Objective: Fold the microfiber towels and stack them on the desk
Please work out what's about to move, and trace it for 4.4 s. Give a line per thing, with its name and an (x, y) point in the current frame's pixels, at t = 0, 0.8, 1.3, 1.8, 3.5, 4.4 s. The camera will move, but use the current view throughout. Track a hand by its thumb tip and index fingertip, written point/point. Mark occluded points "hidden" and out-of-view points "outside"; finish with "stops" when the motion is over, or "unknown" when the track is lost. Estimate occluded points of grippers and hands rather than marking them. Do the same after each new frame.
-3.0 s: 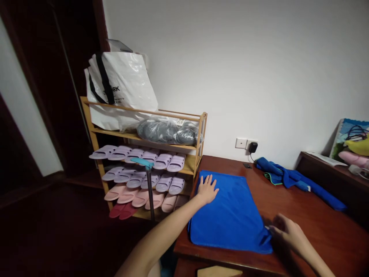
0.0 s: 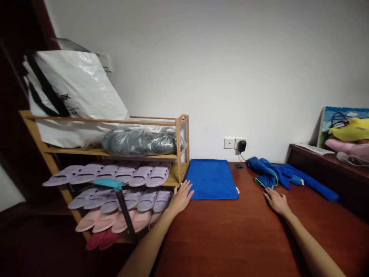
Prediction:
blue towel with green trim: (264, 173) (271, 208) (279, 275) outside (225, 275) (238, 263)
left hand: (193, 191)/(193, 185) (192, 192)/(193, 186) (224, 244)/(230, 230) (230, 257)/(228, 265) outside outside/(231, 254)
right hand: (265, 195)/(265, 190) (260, 229)/(262, 214) outside/(272, 275) (255, 271)/(245, 255) (243, 241)/(237, 221) outside/(235, 258)

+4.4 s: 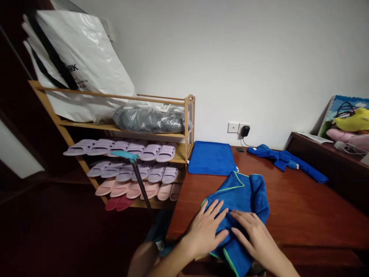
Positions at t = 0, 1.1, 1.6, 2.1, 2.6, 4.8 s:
blue towel with green trim: (238, 212) (240, 214) (249, 215) (253, 219) (250, 219) (246, 216)
left hand: (228, 235)/(230, 211) (211, 250)/(216, 220) (223, 218)/(222, 212) (220, 217)/(224, 201) (210, 223)/(215, 206) (195, 175)/(190, 173)
right hand: (239, 227)/(233, 213) (271, 246)/(265, 222) (302, 242)/(298, 223) (312, 227)/(299, 216) (310, 228)/(306, 214) unknown

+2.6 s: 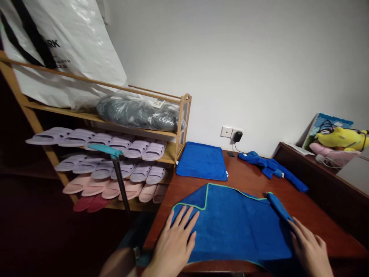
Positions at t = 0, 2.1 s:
left hand: (195, 232)/(202, 213) (183, 178)/(178, 176)

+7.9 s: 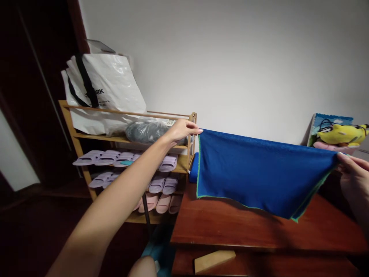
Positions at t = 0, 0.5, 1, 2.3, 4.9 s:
blue towel with green trim: (259, 173) (244, 198) (232, 218) (225, 222) (241, 175)

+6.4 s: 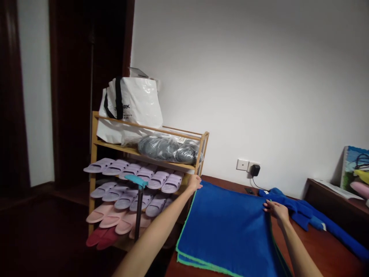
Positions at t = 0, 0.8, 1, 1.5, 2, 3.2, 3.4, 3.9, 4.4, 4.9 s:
blue towel with green trim: (229, 229) (230, 234) (232, 243) (233, 245) (234, 248) (230, 220) (228, 213) (227, 202) stops
blue towel with white tag: (300, 213) (300, 213) (300, 213) (300, 213) (300, 213) (300, 213) (300, 213) (300, 213) (297, 210) (289, 217)
right hand: (266, 199)/(266, 203) (250, 213)/(253, 208) (258, 222)/(260, 215) (244, 242)/(245, 227) (245, 266)/(246, 245) (243, 238)/(242, 223) (239, 227)/(239, 215) (236, 213)/(237, 204) (281, 217)/(283, 217) (295, 240)/(294, 241)

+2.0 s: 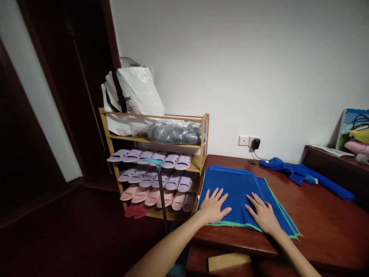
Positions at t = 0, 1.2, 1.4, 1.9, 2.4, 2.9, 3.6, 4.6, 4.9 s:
blue towel with green trim: (238, 200) (233, 183) (232, 178) (230, 171) stops
blue towel with white tag: (295, 173) (295, 173) (295, 173) (295, 173) (292, 171) (284, 176) (290, 220) (242, 233) (242, 230)
right hand: (246, 207)/(247, 196) (244, 192)/(243, 183) (241, 186)/(241, 178) (239, 177)/(239, 171) (277, 177)/(279, 177) (286, 190)/(287, 192) (278, 219)/(280, 209) (256, 234)/(251, 218) (244, 229)/(240, 215)

